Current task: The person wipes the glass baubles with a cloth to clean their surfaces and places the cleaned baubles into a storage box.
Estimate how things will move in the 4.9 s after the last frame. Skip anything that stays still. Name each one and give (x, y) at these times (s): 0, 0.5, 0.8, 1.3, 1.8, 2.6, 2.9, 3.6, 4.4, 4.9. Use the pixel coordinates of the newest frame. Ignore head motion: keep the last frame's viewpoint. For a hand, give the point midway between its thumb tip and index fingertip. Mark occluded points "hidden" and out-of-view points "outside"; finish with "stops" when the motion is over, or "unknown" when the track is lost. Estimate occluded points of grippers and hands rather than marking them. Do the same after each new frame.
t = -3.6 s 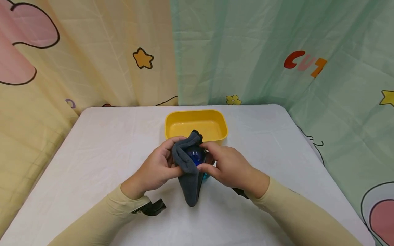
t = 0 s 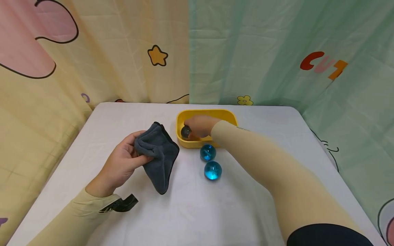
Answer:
dark gray cloth: (159, 156) (162, 157) (165, 157) (171, 159) (174, 161) (190, 173) (193, 175) (195, 174) (194, 171) (195, 174)
teal glass bauble: (213, 171) (213, 171) (213, 171) (215, 171) (215, 163) (203, 165) (205, 164) (207, 162) stops
left hand: (149, 145) (154, 146) (157, 146) (163, 148) (169, 150) (191, 161) (193, 162) (192, 159) (189, 156) (192, 159)
right hand: (188, 135) (186, 130) (193, 135) (210, 174) (209, 165) (198, 165) (199, 165) (201, 162) (197, 161) (200, 162)

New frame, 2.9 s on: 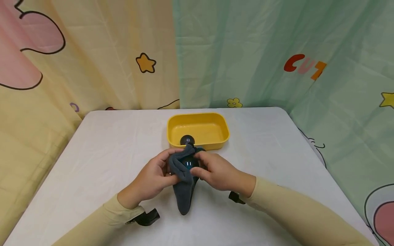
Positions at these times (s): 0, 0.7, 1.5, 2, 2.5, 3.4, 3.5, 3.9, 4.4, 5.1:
dark gray cloth: (183, 178) (185, 176) (184, 173) (185, 177) (185, 174) (186, 174) (186, 173) stops
teal glass bauble: (191, 165) (190, 162) (190, 161) (191, 162) (191, 162) (191, 160) (191, 159) (189, 156) (191, 159) (192, 158)
right hand: (189, 167) (191, 164) (187, 163) (190, 164) (190, 162) stops

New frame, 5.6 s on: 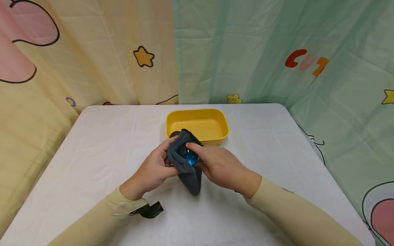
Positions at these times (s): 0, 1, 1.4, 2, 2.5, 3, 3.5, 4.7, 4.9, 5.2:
dark gray cloth: (185, 165) (187, 171) (187, 170) (187, 173) (188, 171) stops
left hand: (183, 152) (185, 158) (185, 157) (187, 160) (185, 155) (187, 156) (189, 157) (188, 154) (189, 155) (188, 157)

